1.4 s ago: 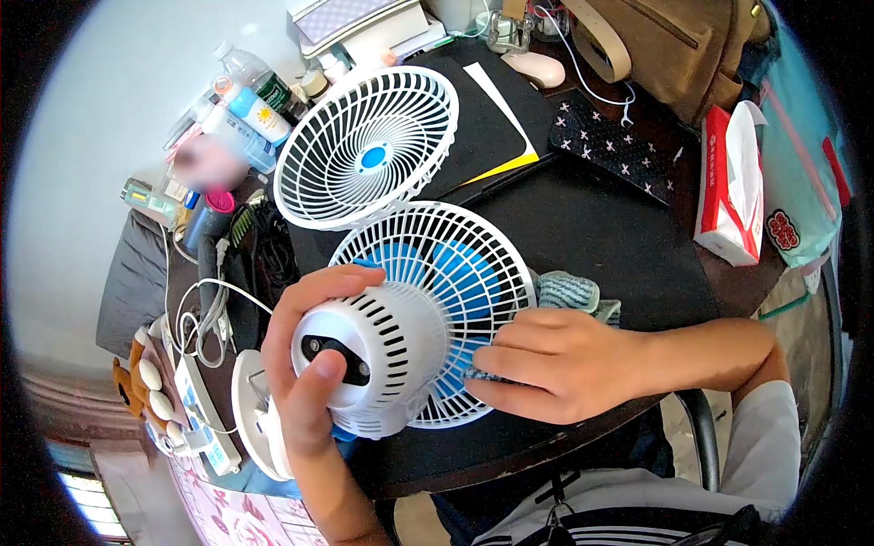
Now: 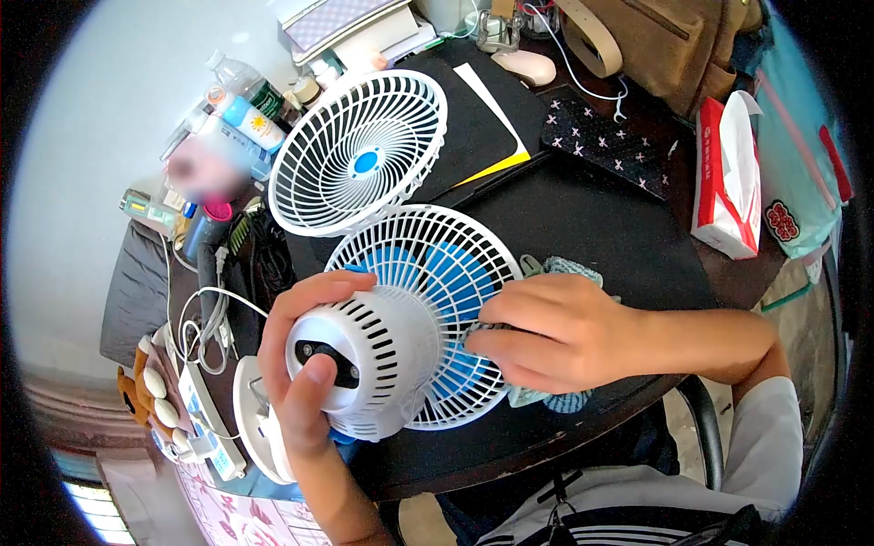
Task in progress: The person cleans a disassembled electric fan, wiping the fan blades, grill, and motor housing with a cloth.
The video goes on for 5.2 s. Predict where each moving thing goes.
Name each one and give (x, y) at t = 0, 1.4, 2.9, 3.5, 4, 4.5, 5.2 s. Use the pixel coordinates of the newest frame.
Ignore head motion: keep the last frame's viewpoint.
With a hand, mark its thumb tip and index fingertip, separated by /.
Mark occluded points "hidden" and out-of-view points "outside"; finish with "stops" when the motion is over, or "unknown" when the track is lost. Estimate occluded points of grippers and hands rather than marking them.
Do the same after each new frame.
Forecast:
blue-green striped cloth: (557, 334) (557, 324) (568, 324) (571, 324) (579, 321) (571, 326) (571, 326)
right hand: (502, 359)/(479, 339) (509, 383)/(486, 367) (511, 352)/(529, 346) (508, 353)/(524, 348) (525, 358)/(538, 349) (514, 369)/(511, 346) (511, 363)/(512, 340)

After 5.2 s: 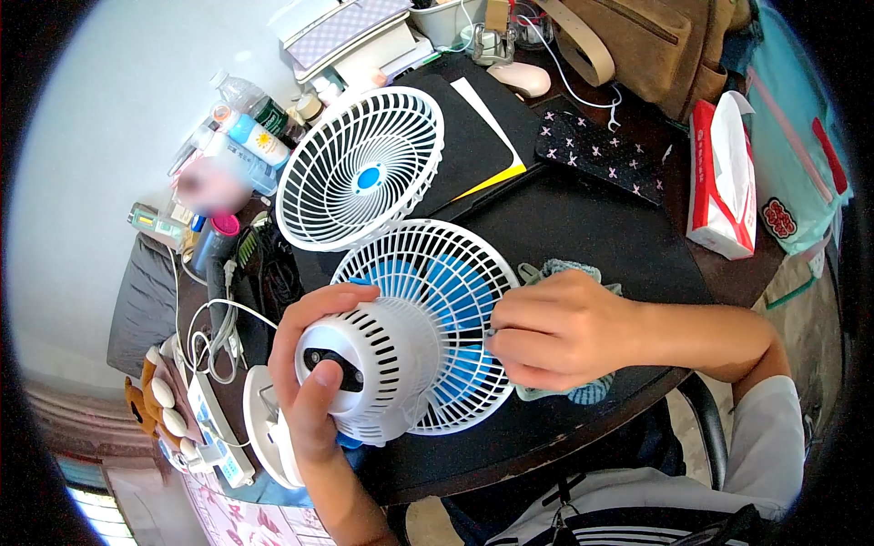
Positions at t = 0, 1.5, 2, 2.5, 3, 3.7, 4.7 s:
white desk fan with blue blades: (400, 347) (401, 347) (401, 347) (402, 346) (410, 371) stops
blue-green striped cloth: (565, 332) (571, 332) (566, 331) (567, 332) (571, 349) (543, 359) (562, 345)
left hand: (333, 370)/(349, 295) (332, 367)/(348, 296) (331, 369)/(347, 295) (333, 364)/(342, 289) (347, 410)/(351, 328) stops
right hand: (509, 368)/(509, 346) (514, 352)/(520, 344) (508, 353)/(513, 331) (511, 356)/(512, 338) (509, 381)/(513, 375) (499, 379)/(481, 355) (523, 372)/(517, 354)

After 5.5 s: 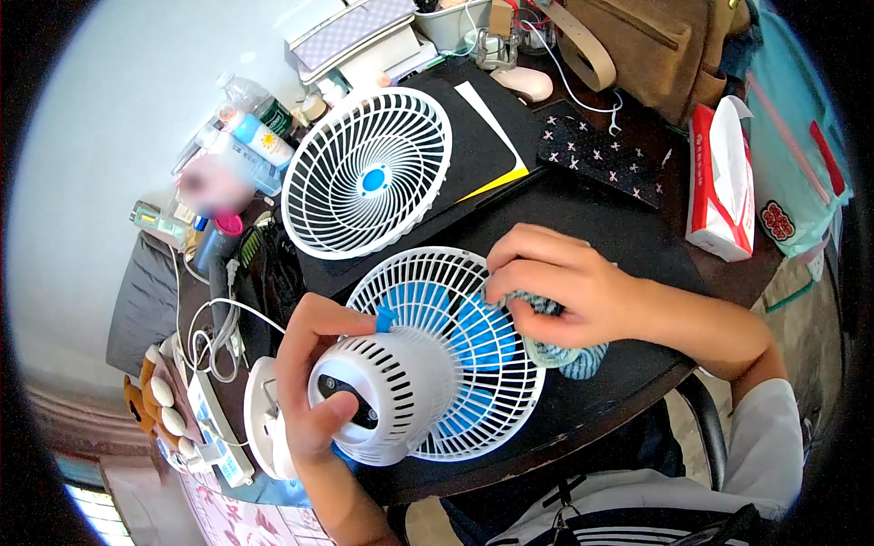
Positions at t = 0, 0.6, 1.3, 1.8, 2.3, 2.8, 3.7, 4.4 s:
blue-green striped cloth: (554, 328) (557, 328) (561, 316) (559, 321) (563, 317) (562, 334) (566, 326) (571, 339)
right hand: (514, 302)/(497, 296) (509, 364)/(498, 352) (507, 380)/(494, 361) (510, 379)/(500, 357) (507, 382)/(489, 362) (516, 379)/(511, 357) (504, 382)/(504, 356) (518, 327)/(518, 313)

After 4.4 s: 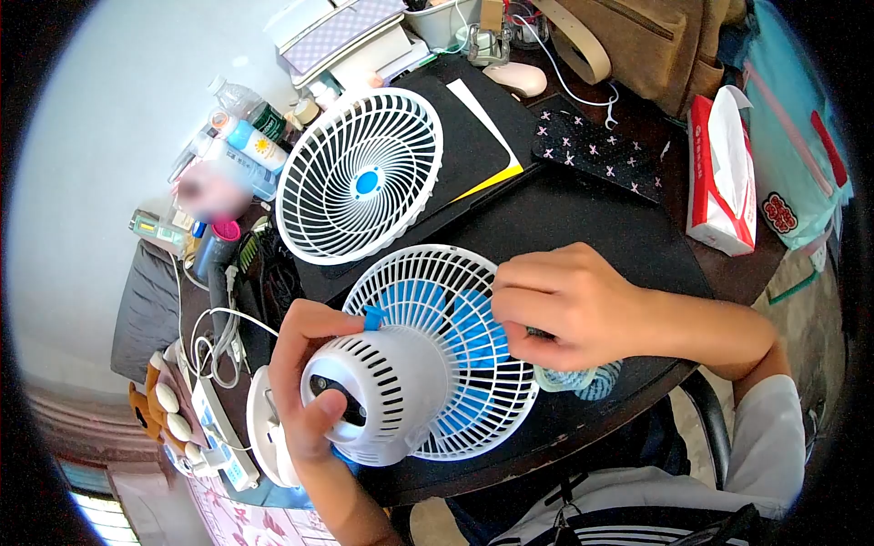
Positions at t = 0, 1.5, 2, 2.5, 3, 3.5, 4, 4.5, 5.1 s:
white desk fan with blue blades: (408, 370) (410, 371) (410, 370) (409, 371) (408, 371) (409, 375) (395, 386) stops
blue-green striped cloth: (568, 341) (573, 326) (567, 323) (556, 321) (557, 319) (545, 322) (534, 342) stops
right hand: (514, 330)/(513, 316) (518, 319)/(516, 312) (505, 344)/(492, 335) (506, 336)/(499, 305) (504, 353)/(482, 327) (492, 355)/(461, 334) (466, 351)/(438, 330) (491, 361)/(456, 349) (490, 367)/(461, 350)

